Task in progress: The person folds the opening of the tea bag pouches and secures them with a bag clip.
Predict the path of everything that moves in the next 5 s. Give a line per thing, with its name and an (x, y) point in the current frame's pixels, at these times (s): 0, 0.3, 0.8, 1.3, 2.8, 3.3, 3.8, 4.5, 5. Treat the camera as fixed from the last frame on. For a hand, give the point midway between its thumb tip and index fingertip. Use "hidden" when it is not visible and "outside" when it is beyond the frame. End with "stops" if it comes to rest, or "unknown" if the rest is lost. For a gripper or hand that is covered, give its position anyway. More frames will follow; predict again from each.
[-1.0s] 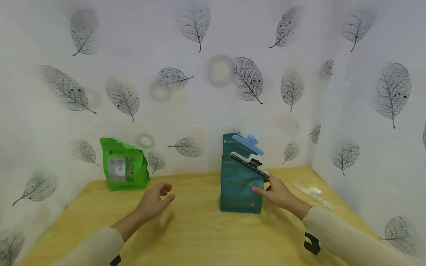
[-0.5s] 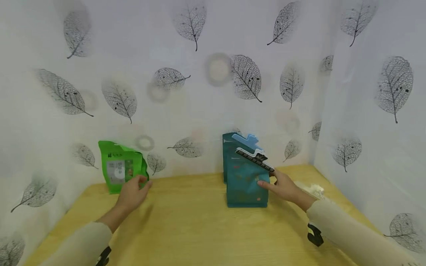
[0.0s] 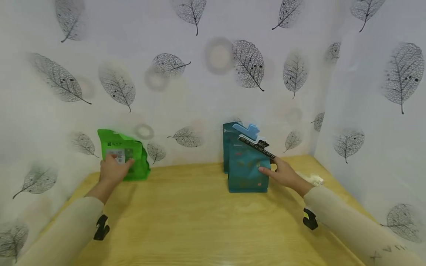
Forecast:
green tea pouch: (124, 157) (124, 158) (125, 158) (128, 163) (146, 175) (151, 176) (159, 177) (170, 179) (174, 180)
left hand: (122, 157) (110, 157) (105, 161) (113, 161) (142, 176) (147, 177) (154, 178) (163, 181) (167, 182)
right hand: (262, 161) (263, 162) (261, 159) (262, 161) (268, 172) (263, 173) (258, 179) (254, 184) (253, 186)

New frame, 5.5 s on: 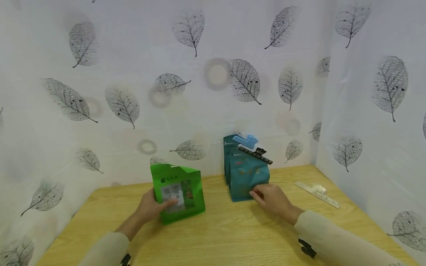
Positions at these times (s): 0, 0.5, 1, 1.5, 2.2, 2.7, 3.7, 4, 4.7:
green tea pouch: (179, 193) (184, 195) (189, 197) (195, 199) (205, 202) (215, 209) (220, 214) stops
left hand: (172, 195) (177, 197) (183, 199) (187, 201) (198, 204) (209, 210) (215, 187) (220, 192) (223, 191)
right hand: (251, 196) (248, 197) (245, 198) (240, 199) (234, 191) (234, 181) (231, 193) (231, 195) (233, 199)

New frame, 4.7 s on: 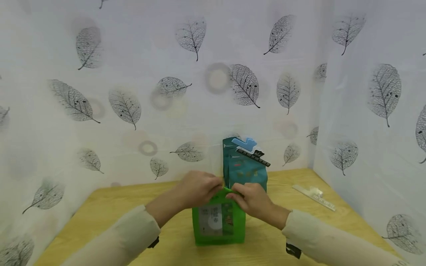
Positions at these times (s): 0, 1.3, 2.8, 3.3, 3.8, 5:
white bag clip: (315, 196) hidden (306, 192) (297, 183) (282, 180) (261, 196)
right hand: (231, 199) (287, 184) (305, 191) (297, 181) (284, 171) (262, 189)

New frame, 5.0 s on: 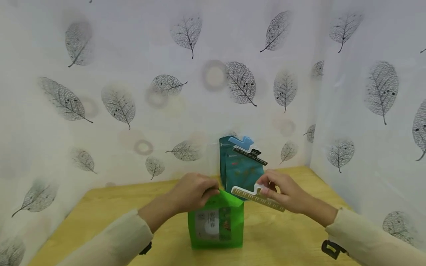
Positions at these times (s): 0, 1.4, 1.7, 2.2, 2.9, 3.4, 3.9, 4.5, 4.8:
white bag clip: (258, 197) (244, 197) (239, 196) (230, 195) (226, 191) stops
left hand: (219, 194) (221, 195) (221, 195) (221, 194) (216, 189) (205, 180) (199, 198) (205, 226) (209, 226)
right hand: (259, 189) (247, 191) (242, 191) (231, 191) (230, 191) (235, 201) (236, 209) (228, 220) (230, 222)

